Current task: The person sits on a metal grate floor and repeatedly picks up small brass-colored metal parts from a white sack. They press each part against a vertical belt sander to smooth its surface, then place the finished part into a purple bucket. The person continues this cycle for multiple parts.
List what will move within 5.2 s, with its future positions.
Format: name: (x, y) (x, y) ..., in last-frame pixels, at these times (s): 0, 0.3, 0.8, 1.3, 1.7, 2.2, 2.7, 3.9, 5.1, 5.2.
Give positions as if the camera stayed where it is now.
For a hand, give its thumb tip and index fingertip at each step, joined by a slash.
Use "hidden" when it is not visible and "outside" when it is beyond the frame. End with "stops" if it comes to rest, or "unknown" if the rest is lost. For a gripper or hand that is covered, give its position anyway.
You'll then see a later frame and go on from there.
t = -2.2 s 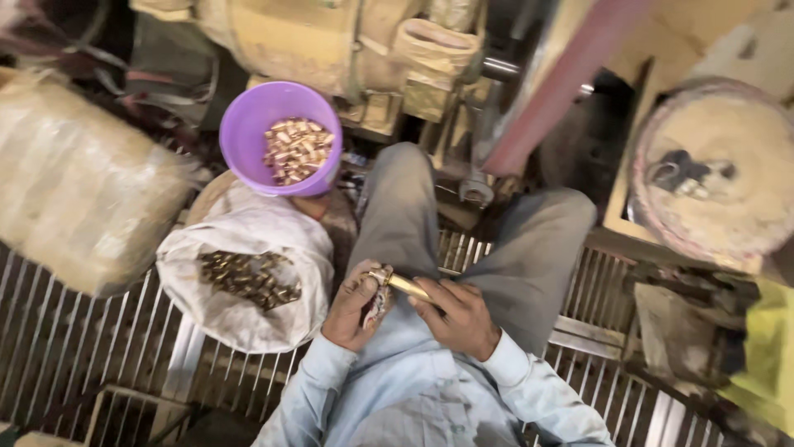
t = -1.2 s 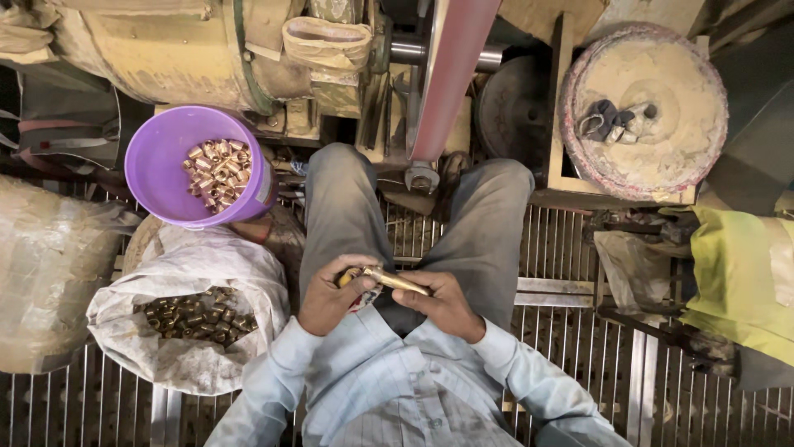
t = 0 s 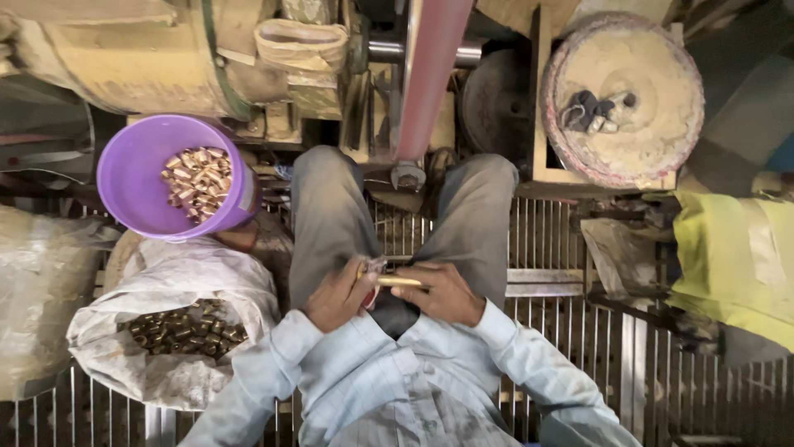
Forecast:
brass rod with sleeve fittings: (399, 282) (403, 250) (405, 238) (417, 243) (407, 238) (422, 230) (427, 227) (424, 162) (422, 176) (425, 184)
small worn red and yellow pad: (370, 281) (383, 246) (392, 233) (384, 237) (392, 232) (383, 227) (400, 222) (405, 173) (406, 179) (406, 183)
left hand: (373, 275)/(372, 268) (393, 234)/(386, 232) (394, 223)/(390, 220) (379, 224)/(387, 223) (394, 222)/(393, 226) (371, 217)/(379, 216) (409, 230)/(413, 215) (413, 165)/(421, 169) (416, 181)/(419, 180) (418, 189)/(420, 178)
right hand: (396, 290)/(395, 270) (402, 261)/(405, 241) (410, 239)/(407, 251) (416, 253)/(414, 246) (408, 243)/(406, 244) (423, 242)/(421, 237) (429, 237)/(423, 219) (433, 168)/(432, 152) (438, 173)/(435, 181) (439, 177)/(437, 192)

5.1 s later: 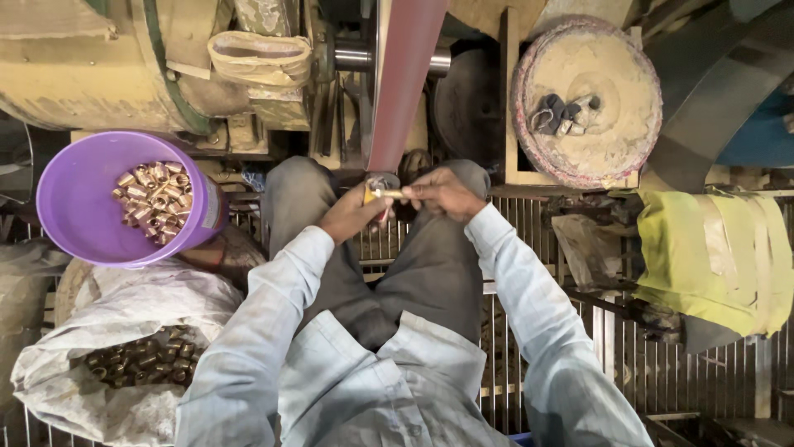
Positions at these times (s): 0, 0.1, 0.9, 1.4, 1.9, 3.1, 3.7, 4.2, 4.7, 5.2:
brass rod with sleeve fittings: (393, 194) (396, 202) (401, 178) (395, 178) (396, 178) (396, 177) (390, 178) (407, 187) (393, 180) (396, 176)
left hand: (388, 200)/(391, 198) (389, 209)/(391, 196) (389, 183)/(398, 185) (388, 178)/(396, 182) (387, 182)/(394, 185) (387, 180)/(393, 183) (388, 181)/(395, 184) (392, 194)/(396, 190) (388, 184)/(392, 186) (389, 180)/(394, 181)
right hand: (410, 189)/(407, 198) (411, 195)/(410, 210) (407, 184)/(404, 172) (404, 179)/(401, 176) (405, 188)/(403, 172) (404, 187)/(405, 169) (404, 175)/(404, 187) (412, 195)/(411, 183) (409, 185)/(406, 172) (405, 182)/(405, 169)

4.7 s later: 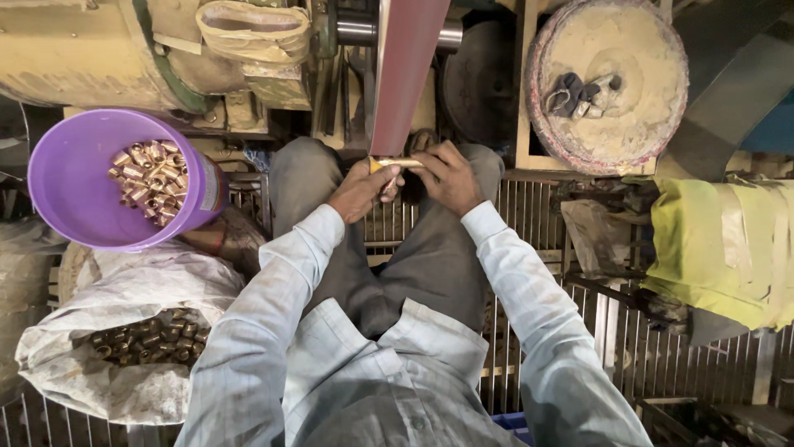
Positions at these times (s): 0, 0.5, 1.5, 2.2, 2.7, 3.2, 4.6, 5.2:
brass rod with sleeve fittings: (401, 163) (404, 158) (411, 172) (404, 162) (404, 158) (402, 160) (389, 224) (312, 293)
small worn red and yellow pad: (382, 173) (382, 169) (385, 178) (383, 173) (383, 168) (382, 168) (363, 215) (296, 282)
left hand: (396, 167)/(400, 169) (397, 162)/(402, 163) (400, 182)/(403, 179) (401, 173)/(406, 169) (399, 164)/(404, 163) (398, 167)/(406, 166) (373, 228)/(381, 209) (284, 267)/(298, 282)
right hand: (417, 168)/(415, 155) (413, 165)/(414, 151) (418, 160)/(425, 183) (420, 169)/(419, 153) (419, 162)/(419, 153) (417, 158)/(417, 164) (412, 215)/(413, 247) (331, 299)/(342, 317)

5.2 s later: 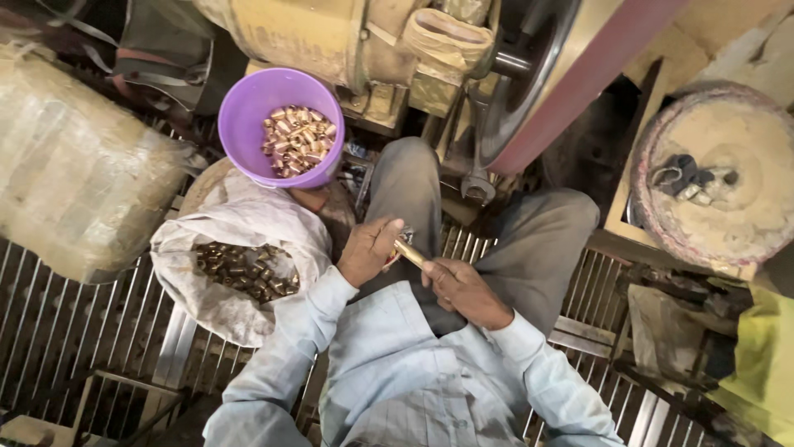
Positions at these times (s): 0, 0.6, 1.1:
brass rod with sleeve fittings: (411, 255) (394, 261) (323, 171)
small worn red and yellow pad: (401, 241) (384, 247) hidden
left hand: (398, 223)/(400, 243) (376, 228)/(382, 253) (248, 182)/(244, 188)
right hand: (427, 264)/(428, 287) (414, 271)/(419, 295) (335, 197)/(345, 198)

